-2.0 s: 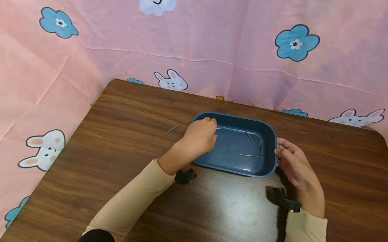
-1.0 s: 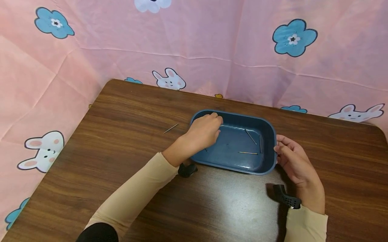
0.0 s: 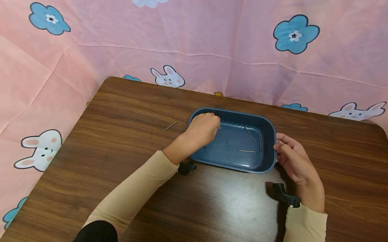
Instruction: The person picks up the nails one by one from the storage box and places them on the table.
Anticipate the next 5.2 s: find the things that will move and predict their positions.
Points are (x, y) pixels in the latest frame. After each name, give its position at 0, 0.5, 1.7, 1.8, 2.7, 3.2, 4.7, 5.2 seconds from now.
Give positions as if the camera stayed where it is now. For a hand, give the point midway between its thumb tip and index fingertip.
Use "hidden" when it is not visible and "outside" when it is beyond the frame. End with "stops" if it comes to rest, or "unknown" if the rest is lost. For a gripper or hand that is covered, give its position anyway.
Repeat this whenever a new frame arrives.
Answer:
left hand: (212, 128) (211, 127) (211, 129) (211, 128) (207, 128) stops

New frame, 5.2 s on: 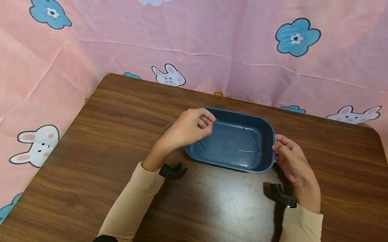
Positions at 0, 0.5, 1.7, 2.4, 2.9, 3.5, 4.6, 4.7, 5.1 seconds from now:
thin metal nail: hidden (210, 118) (202, 113) (195, 112) (188, 110) (183, 111) (181, 113) stops
left hand: (207, 125) (203, 122) (195, 116) (189, 115) (180, 113) (175, 114) (171, 116) stops

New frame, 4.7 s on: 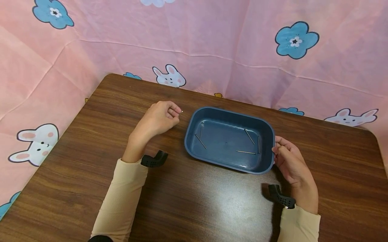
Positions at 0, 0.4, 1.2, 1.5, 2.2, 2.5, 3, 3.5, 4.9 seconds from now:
thin metal nail: (181, 113) (179, 113) (178, 117) (177, 117) (178, 119) (178, 120) (177, 122) stops

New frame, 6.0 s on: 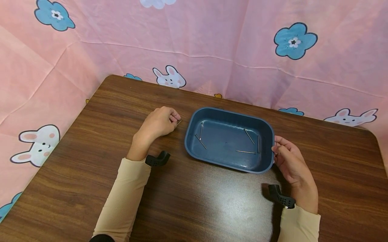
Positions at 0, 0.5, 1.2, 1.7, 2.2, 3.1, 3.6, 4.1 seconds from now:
left hand: (171, 121) (170, 120) (170, 116) (172, 115) (174, 113) (182, 114) (190, 118) (197, 124)

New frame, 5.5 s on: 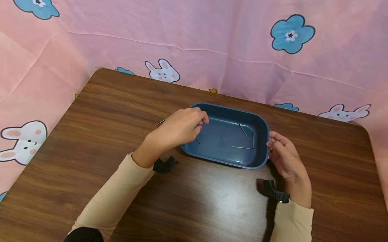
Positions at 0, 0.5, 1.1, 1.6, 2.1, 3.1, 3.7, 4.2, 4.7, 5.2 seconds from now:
left hand: (198, 125) (194, 131) (194, 133) (193, 136) (194, 134) (193, 135) (196, 134) (199, 133) (199, 131) (199, 130)

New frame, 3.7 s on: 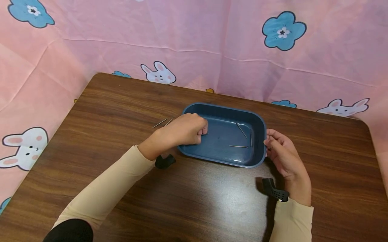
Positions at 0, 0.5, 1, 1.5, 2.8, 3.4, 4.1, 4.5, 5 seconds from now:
left hand: (193, 134) (196, 134) (196, 132) (195, 131) (191, 128) stops

